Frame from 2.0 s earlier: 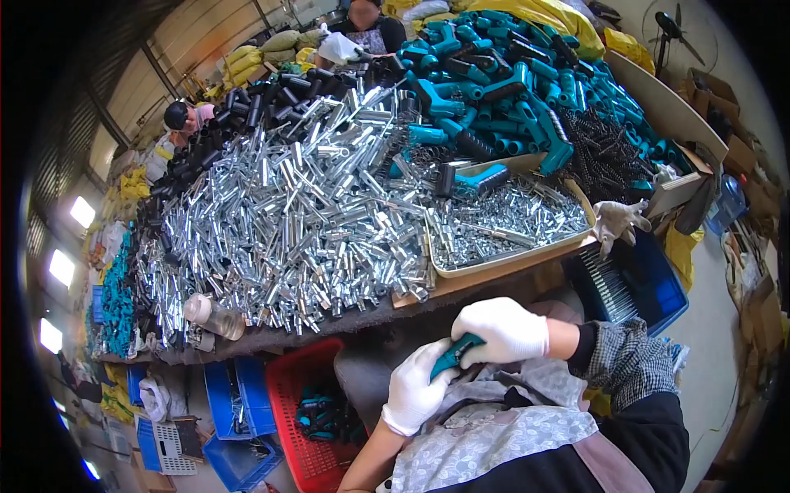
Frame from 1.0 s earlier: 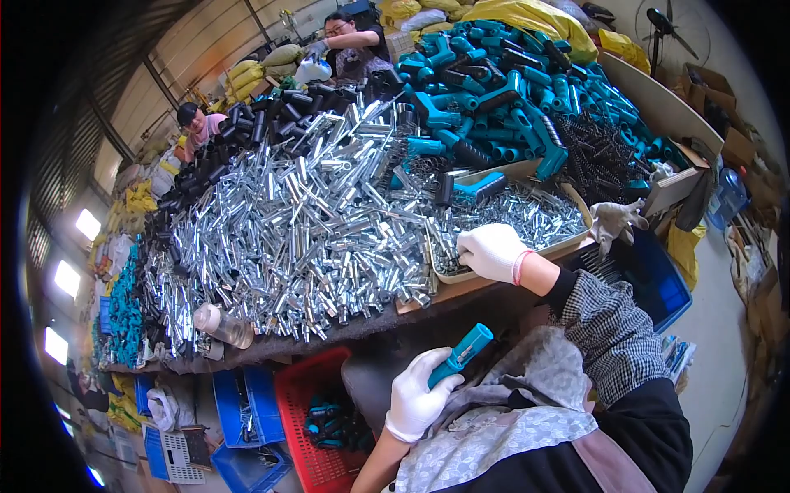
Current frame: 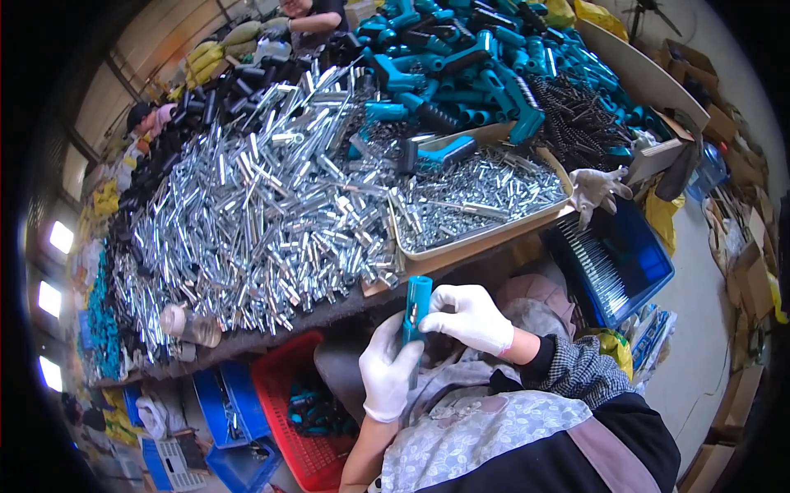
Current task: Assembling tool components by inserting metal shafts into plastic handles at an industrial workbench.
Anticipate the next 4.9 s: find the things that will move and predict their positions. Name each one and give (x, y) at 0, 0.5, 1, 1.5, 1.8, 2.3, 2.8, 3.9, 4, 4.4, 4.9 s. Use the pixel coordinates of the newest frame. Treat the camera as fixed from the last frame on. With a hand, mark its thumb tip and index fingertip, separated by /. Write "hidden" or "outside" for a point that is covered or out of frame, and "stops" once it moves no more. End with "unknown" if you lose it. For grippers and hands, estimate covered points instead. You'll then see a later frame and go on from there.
teal plastic barrel with metal tube: (416, 311) (422, 303) (409, 320) (418, 317) (447, 337) (446, 362) (443, 355) (423, 347) (418, 342) (423, 348) (408, 343)
black grip sleeve: (407, 157) (407, 157) (411, 160) (455, 238) (470, 282) (457, 326) (452, 345) (435, 334) (426, 331) (432, 338) (417, 329)
teal and black pistol handle: (447, 152) (447, 152) (447, 152) (447, 152) (447, 152) (447, 152) (447, 152) (447, 152) (447, 152) (437, 154) (506, 255)
left hand: (418, 343)/(404, 314) (425, 333)/(409, 307) (400, 341)/(407, 314) (411, 338)/(414, 311) (442, 355)/(440, 330) (437, 350)/(457, 335) (464, 363)/(451, 333) (452, 354)/(428, 315) (445, 351)/(422, 318) (451, 359)/(428, 321) (435, 350)/(411, 314)
right hand: (421, 327)/(430, 320) (408, 318)/(412, 293) (410, 145)/(416, 137) (476, 236)/(464, 205) (489, 276)/(479, 259) (485, 295)/(490, 311) (507, 204)/(497, 207) (445, 318)/(450, 306) (440, 245)/(438, 231) (463, 158)/(440, 150) (510, 259)/(490, 236)

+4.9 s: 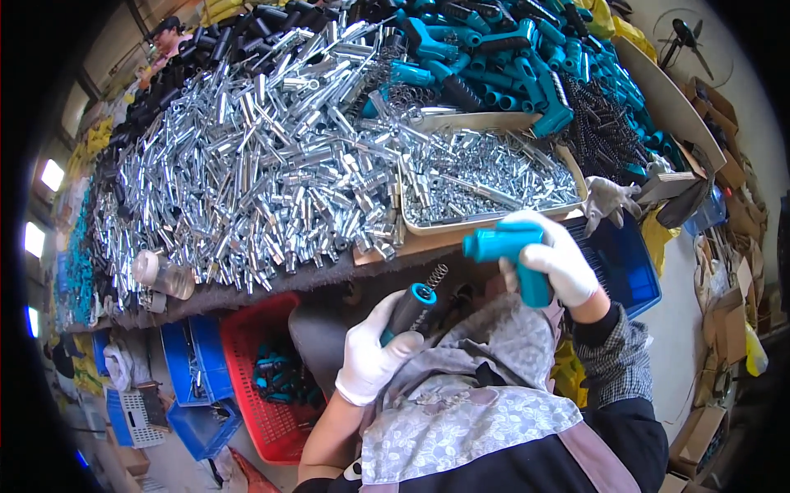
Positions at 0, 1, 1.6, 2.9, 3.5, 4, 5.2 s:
teal plastic barrel with metal tube: (397, 325) (379, 390) (390, 373) (382, 347) (402, 343) (428, 296) (417, 338)
black grip sleeve: (410, 312) (415, 375) (412, 362) (413, 340) (434, 340) (437, 321) hidden
teal and black pistol handle: (516, 249) (479, 298) (490, 316) (473, 322) (477, 339) (442, 338) (516, 306)
short metal nozzle: hidden hidden hidden hidden hidden (387, 248) (373, 343)
left hand: (427, 338)/(403, 294) (402, 386)/(421, 365) (415, 374)/(405, 345) (387, 354)/(393, 334) (411, 348)/(406, 335) (386, 241)/(387, 222) (374, 343)/(366, 334)
right hand: (521, 253)/(501, 226) (478, 361)/(447, 369) (517, 242)/(476, 232) (470, 291)/(453, 298) (435, 309)/(440, 292) (417, 319)/(402, 299) (406, 352)/(393, 321)

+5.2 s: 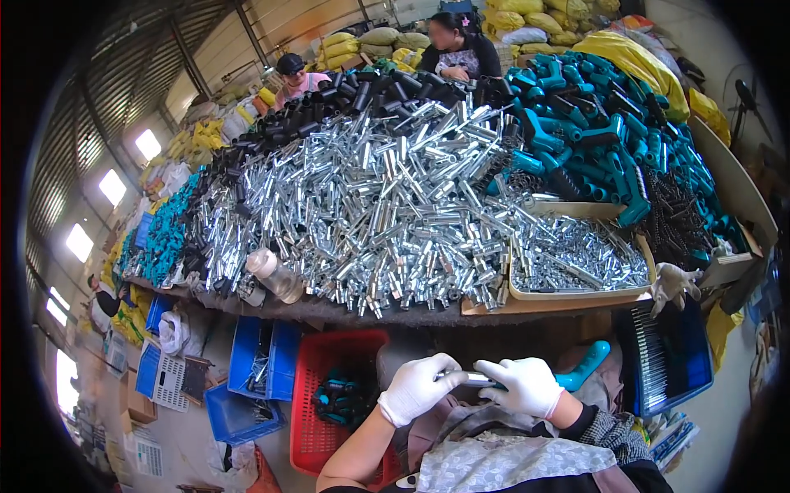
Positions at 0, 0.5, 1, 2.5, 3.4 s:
teal plastic barrel with metal tube: (496, 382) (509, 400) (492, 382) (517, 386) (544, 362)
black grip sleeve: hidden hidden (534, 384) hidden (507, 382)
teal and black pistol handle: (584, 367) (577, 382) (602, 374) (585, 377) (463, 403)
short metal nozzle: (458, 378) (467, 397) (461, 379) (471, 375) (589, 327)
left hand: (460, 378)/(454, 371) (474, 403)/(475, 389) (469, 369)/(465, 380) (475, 388)/(489, 369) (467, 426)/(472, 380)
right hand: (483, 393)/(480, 364) (494, 414)/(484, 395) (491, 392)/(498, 379) (505, 399)/(501, 384) (607, 312)/(586, 317)

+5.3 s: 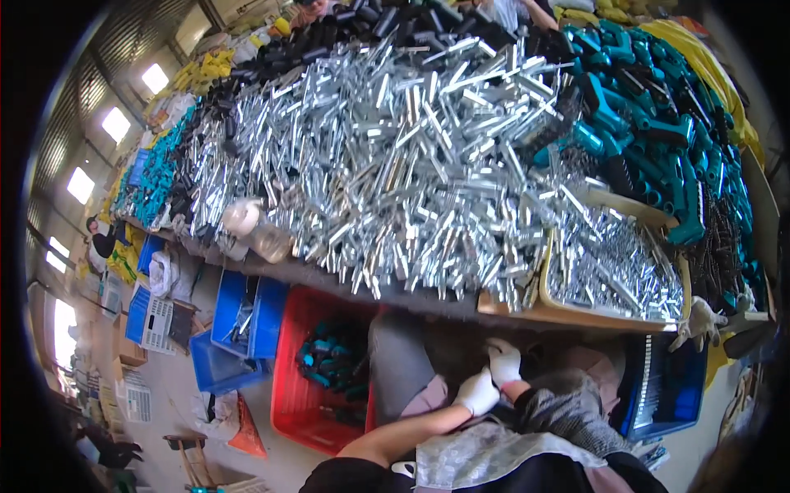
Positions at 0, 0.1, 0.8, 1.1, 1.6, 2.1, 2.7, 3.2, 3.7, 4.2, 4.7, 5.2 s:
metal shaft with slotted end: (616, 284) (616, 284) (616, 284) (616, 284) (616, 284) (622, 280) (501, 335) (445, 351) (449, 351) (483, 376) (504, 368) (497, 385)
metal sleeve tube: hidden hidden hidden hidden hidden hidden hidden hidden hidden hidden (509, 377) (483, 373)
left hand: (499, 383)/(494, 374) (500, 382)/(495, 373) (304, 415)/(294, 405) (341, 422)/(335, 414) (361, 343)/(362, 325) (507, 368)/(518, 350) (493, 329)/(512, 319) (443, 351)/(459, 334) (451, 356)/(460, 329) (487, 387)/(480, 349) (512, 399)/(522, 341) (498, 385)/(504, 339)
right hand: (490, 346)/(488, 341) (491, 346)/(489, 341) (519, 365)/(509, 365) (499, 373)/(491, 374) (552, 349)/(541, 341) (627, 289)/(635, 285) (540, 327)/(540, 325) (476, 182)/(476, 180) (476, 190)/(488, 178) (507, 391)/(515, 369) (573, 327)/(570, 315) (626, 190)/(629, 193)

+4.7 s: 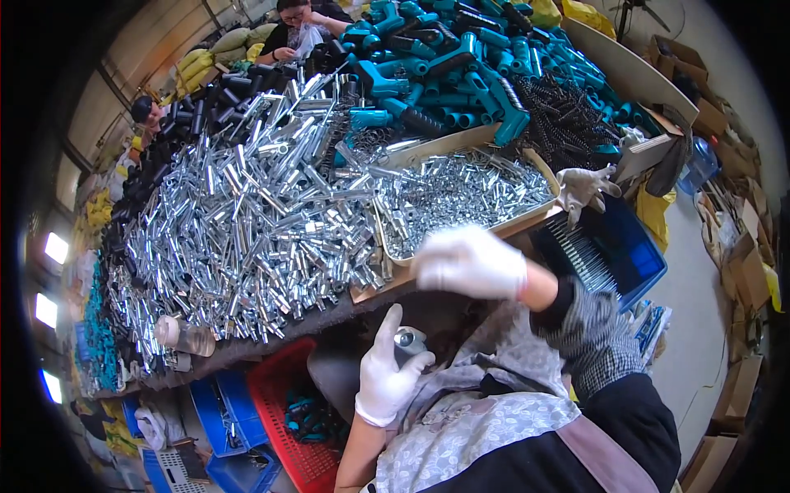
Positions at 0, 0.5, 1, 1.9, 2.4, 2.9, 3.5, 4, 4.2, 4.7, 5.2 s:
metal shaft with slotted end: (405, 338) (402, 354) (396, 343) (389, 294) (332, 299) (296, 285) (303, 82) (335, 92) (330, 152) (390, 404) (388, 406)
metal sleeve tube: (411, 343) (380, 350) (360, 345) (357, 322) (290, 300) (257, 287) (286, 74) (318, 73) (315, 123) (374, 385) (369, 389)
sealed plastic drink cup: hidden hidden hidden (275, 6) (275, 6) (297, 13) (286, 33) (320, 14) outside (471, 272) (439, 324)
blue wrapped straw: hidden hidden hidden (247, 27) (247, 27) (247, 27) (276, 43) (295, 12) (302, 14) (320, 277) (295, 298)
left hand: (432, 359)/(399, 308) (406, 354)/(373, 314) (377, 344)/(351, 321) (366, 319)/(350, 316) (284, 298)/(289, 288) (252, 285)/(261, 274) (291, 48)/(296, 59) (319, 49)/(328, 58) (315, 82)/(325, 94) (375, 350)/(387, 351) (359, 355)/(370, 359)
right hand: (426, 272)/(422, 263) (425, 134)/(438, 134) (475, 137)/(476, 121) (434, 99)/(436, 86) (338, 4)/(339, 24) outside/(318, 9) (325, 7)/(304, 17) (355, 20)/(345, 13) (415, 29)/(391, 8) (505, 274)/(437, 257) (468, 325)/(412, 304)

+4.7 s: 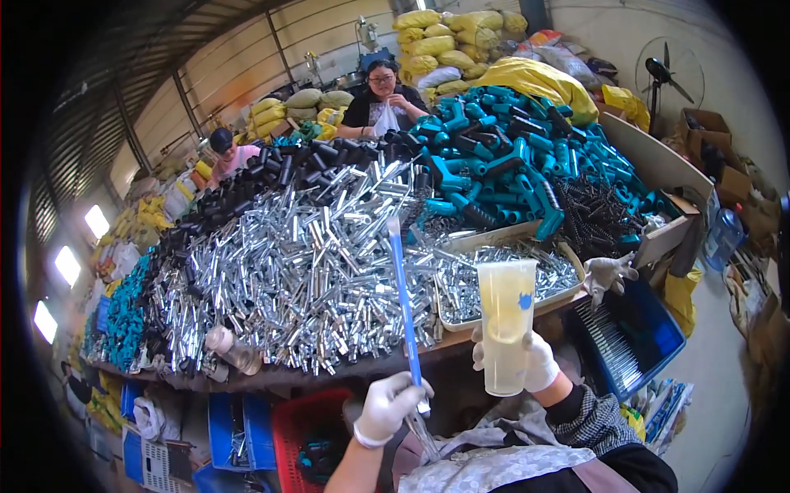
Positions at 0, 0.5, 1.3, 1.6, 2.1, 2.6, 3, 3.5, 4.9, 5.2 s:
metal shaft with slotted end: (423, 436) (419, 442) (422, 436) (421, 437) (432, 436) (442, 430) (444, 430) (447, 432) hidden hidden
metal sleeve tube: (412, 419) (404, 426) (413, 423) (410, 426) (419, 423) (432, 419) (434, 420) (435, 422) hidden hidden
sealed plastic drink cup: (506, 324) (478, 366) (473, 374) (480, 363) (530, 347) (540, 312) (595, 282) (614, 247) hidden (602, 233)
blue wrapped straw: (406, 311) (377, 327) (404, 332) (400, 328) (433, 323) (436, 311) (433, 307) (442, 316) (416, 363) (433, 352)
left hand: (420, 390)/(428, 394) (403, 395)/(411, 401) (418, 395)/(421, 399) (409, 395)/(413, 401) (420, 395)/(423, 401) (429, 386)/(435, 393) (434, 391)/(438, 396) (437, 394)/(439, 398) (445, 405)/(439, 403) (453, 408)/(450, 407)
right hand: (531, 333)/(481, 322) (500, 372)/(456, 358) (495, 382)/(449, 367) (500, 371)/(459, 363) (542, 349)/(505, 355) (529, 329)/(521, 297) (591, 307)/(585, 279) (601, 260)/(624, 242) (494, 256)/(516, 232) (590, 248)/(617, 234)

